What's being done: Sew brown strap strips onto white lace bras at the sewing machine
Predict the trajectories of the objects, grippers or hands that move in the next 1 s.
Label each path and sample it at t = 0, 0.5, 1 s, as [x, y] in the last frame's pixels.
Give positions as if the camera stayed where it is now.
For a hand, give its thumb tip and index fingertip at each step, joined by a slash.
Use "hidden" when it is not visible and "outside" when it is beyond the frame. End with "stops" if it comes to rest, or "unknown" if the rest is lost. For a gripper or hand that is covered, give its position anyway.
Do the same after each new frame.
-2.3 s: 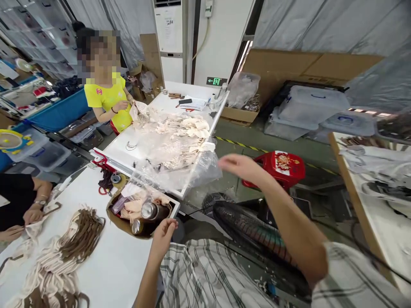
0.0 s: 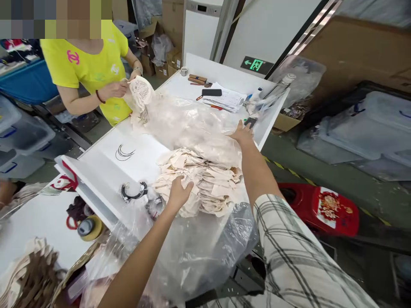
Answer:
translucent plastic bag: [195, 127] [205, 138] [202, 153]
left hand: [193, 182]/[186, 176] [188, 186]/[185, 185] unknown
right hand: [222, 135]/[241, 122] [228, 144]/[229, 146] [195, 216]/[194, 210]

